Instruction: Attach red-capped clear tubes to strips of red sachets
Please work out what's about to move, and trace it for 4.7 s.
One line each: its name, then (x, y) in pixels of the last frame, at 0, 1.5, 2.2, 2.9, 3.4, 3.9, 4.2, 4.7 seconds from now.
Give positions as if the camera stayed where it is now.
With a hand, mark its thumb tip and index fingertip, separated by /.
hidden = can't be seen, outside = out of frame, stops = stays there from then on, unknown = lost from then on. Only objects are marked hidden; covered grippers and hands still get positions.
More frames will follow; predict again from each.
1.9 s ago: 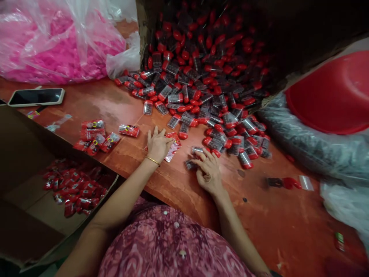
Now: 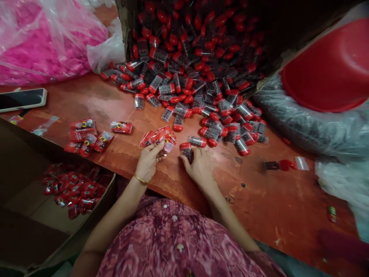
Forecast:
red-capped clear tube: (186, 152) (186, 154) (182, 154) (180, 153) (180, 148) (173, 149) (101, 136) (103, 138)
red printed sachet: (166, 145) (175, 143) (172, 143) (171, 142) (175, 140) (168, 145) (94, 139) (96, 136)
left hand: (166, 141)/(164, 145) (182, 152)/(176, 148) (180, 148)/(178, 151) (184, 148)/(182, 153) (180, 147)/(180, 158) (177, 149)/(176, 152) (99, 128)/(113, 130) (167, 137)/(168, 136)
right hand: (184, 154)/(190, 152) (185, 156)/(183, 154) (181, 156)/(180, 157) (184, 158)/(179, 158) (182, 154)/(177, 154) (171, 154)/(178, 162) (189, 143)/(192, 140) (190, 155)/(193, 149)

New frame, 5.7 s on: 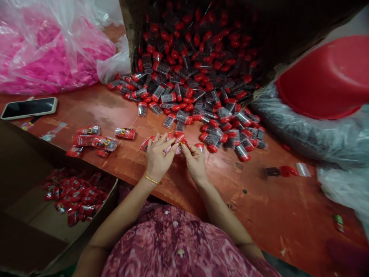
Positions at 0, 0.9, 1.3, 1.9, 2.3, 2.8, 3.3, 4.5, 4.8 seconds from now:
red-capped clear tube: (199, 148) (200, 152) (202, 167) (194, 167) (188, 160) (186, 156) (161, 141) (120, 136) (120, 136)
red printed sachet: (178, 143) (182, 152) (184, 153) (183, 153) (184, 148) (180, 145) (153, 135) (117, 134) (117, 134)
red printed sachet: hidden hidden hidden hidden hidden hidden hidden (179, 144) (183, 150)
left hand: (176, 145)/(175, 139) (184, 147)/(179, 155) (184, 148)/(180, 155) (192, 154)/(186, 156) (193, 154)/(188, 156) (191, 149)/(189, 154) (156, 133)/(164, 140) (176, 145)/(176, 141) (181, 147)/(181, 149)
right hand: (182, 145)/(179, 148) (196, 154)/(200, 148) (205, 166)/(198, 166) (197, 166)/(192, 168) (193, 162)/(189, 165) (191, 163)/(186, 165) (198, 152)/(200, 153) (181, 149)/(178, 148) (187, 149)/(186, 158)

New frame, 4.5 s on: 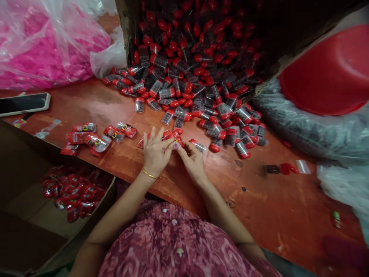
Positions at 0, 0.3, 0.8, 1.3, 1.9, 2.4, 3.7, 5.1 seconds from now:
red-capped clear tube: (198, 146) (198, 146) (198, 146) (199, 159) (191, 166) (190, 163) (188, 156) (186, 154)
red printed sachet: (176, 142) (181, 148) (178, 152) (177, 147) (178, 151) (179, 148) (177, 146) (178, 141)
left hand: (174, 143)/(174, 138) (179, 145)/(179, 147) (181, 148)/(175, 154) (177, 145)/(175, 150) (180, 147)/(178, 153) (186, 151)/(183, 152) (189, 150)/(185, 152) (188, 146)/(189, 153)
right hand: (179, 147)/(176, 145) (185, 147)/(184, 156) (191, 152)/(188, 152) (201, 162)/(200, 158) (193, 168)/(192, 162) (193, 165)/(192, 160) (190, 159)/(188, 154) (190, 157)/(189, 153)

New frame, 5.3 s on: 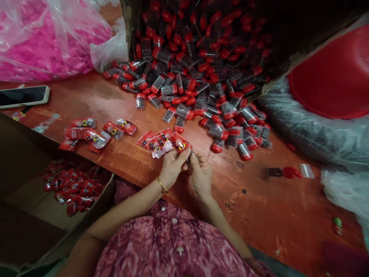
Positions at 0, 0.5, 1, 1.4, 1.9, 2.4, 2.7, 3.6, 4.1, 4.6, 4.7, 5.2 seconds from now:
red-capped clear tube: (186, 152) (186, 158) (184, 152) (151, 140) (92, 140) stops
red-capped clear tube: (180, 124) (180, 124) (180, 124) (180, 124) (183, 128) (198, 139) (193, 134) (191, 135) (191, 135) (191, 135) (191, 135) (196, 132)
red printed sachet: (180, 143) (175, 149) (176, 142) (143, 138) (85, 139) stops
red printed sachet: hidden hidden hidden hidden hidden hidden hidden (176, 144) (178, 148) (177, 144) (176, 144) (167, 147)
left hand: (191, 148)/(191, 155) (192, 152)/(191, 153) (191, 147)/(190, 150) (153, 133)/(158, 139) (162, 138)/(157, 128) (180, 143)/(176, 134) (180, 140)/(177, 139) (178, 138)/(178, 135) (181, 148)/(177, 152) (177, 142)/(174, 148) (176, 142)/(171, 148) (168, 135)/(167, 139)
right hand: (190, 154)/(188, 153) (187, 160)/(187, 155) (191, 159)/(188, 159) (187, 146)/(186, 153) (186, 126)/(184, 118) (206, 139)/(206, 134) (192, 136)/(196, 129) (182, 141)/(180, 141) (184, 149)/(181, 156) (181, 146)/(179, 153) (185, 142)/(180, 148) (195, 138)/(196, 134)

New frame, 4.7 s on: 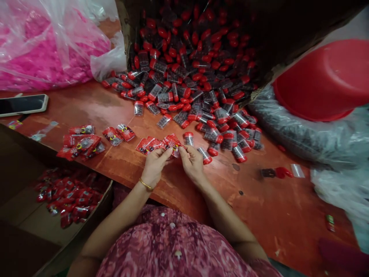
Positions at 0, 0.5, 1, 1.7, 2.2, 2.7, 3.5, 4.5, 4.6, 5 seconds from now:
red-capped clear tube: (189, 139) (194, 137) (188, 165) (188, 167) (188, 167) (190, 163) (188, 162) (184, 155) (188, 152) (184, 157)
red printed sachet: (175, 148) (166, 152) (176, 150) (179, 152) (180, 151) (178, 152) (176, 150) (181, 142) (185, 138) (176, 142)
left hand: (175, 147)/(170, 153) (167, 140)/(166, 144) (175, 149)/(172, 155) (177, 151)/(175, 158) (186, 159)/(184, 158) (189, 163)/(187, 163) (187, 160)/(185, 161) (188, 152)/(185, 161) (183, 149)/(184, 156) (183, 152)/(182, 150)
right hand: (183, 147)/(179, 152) (192, 143)/(193, 139) (186, 168)/(184, 166) (186, 170)/(184, 169) (186, 170)/(184, 168) (187, 167)/(186, 164) (183, 164)/(184, 161) (186, 165)/(182, 167) (187, 164)/(183, 165) (184, 166)/(181, 163)

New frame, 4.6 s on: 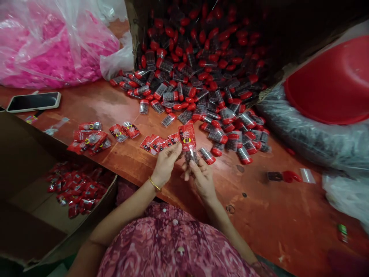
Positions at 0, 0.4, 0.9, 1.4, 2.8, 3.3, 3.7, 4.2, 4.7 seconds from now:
red-capped clear tube: (190, 151) (187, 155) (186, 153) (188, 151) (110, 130) (106, 122) stops
red printed sachet: (188, 136) (179, 140) (181, 140) (185, 139) (108, 129) (105, 124) stops
red printed sachet: hidden hidden hidden hidden hidden hidden hidden (175, 146) (189, 153)
left hand: (185, 146)/(187, 154) (186, 150)/(185, 148) (192, 151)/(193, 155) (194, 154)/(194, 156) (98, 120)/(116, 124) (179, 144)/(179, 141) (179, 145)/(178, 143) (176, 137)/(176, 137) (184, 149)/(184, 161)
right hand: (189, 162)/(185, 163) (186, 164)/(183, 161) (187, 162)/(184, 166) (189, 161)/(184, 166) (200, 156)/(202, 152) (201, 156)/(203, 150) (201, 157)/(201, 154) (196, 155)/(194, 151) (193, 150)/(190, 160)

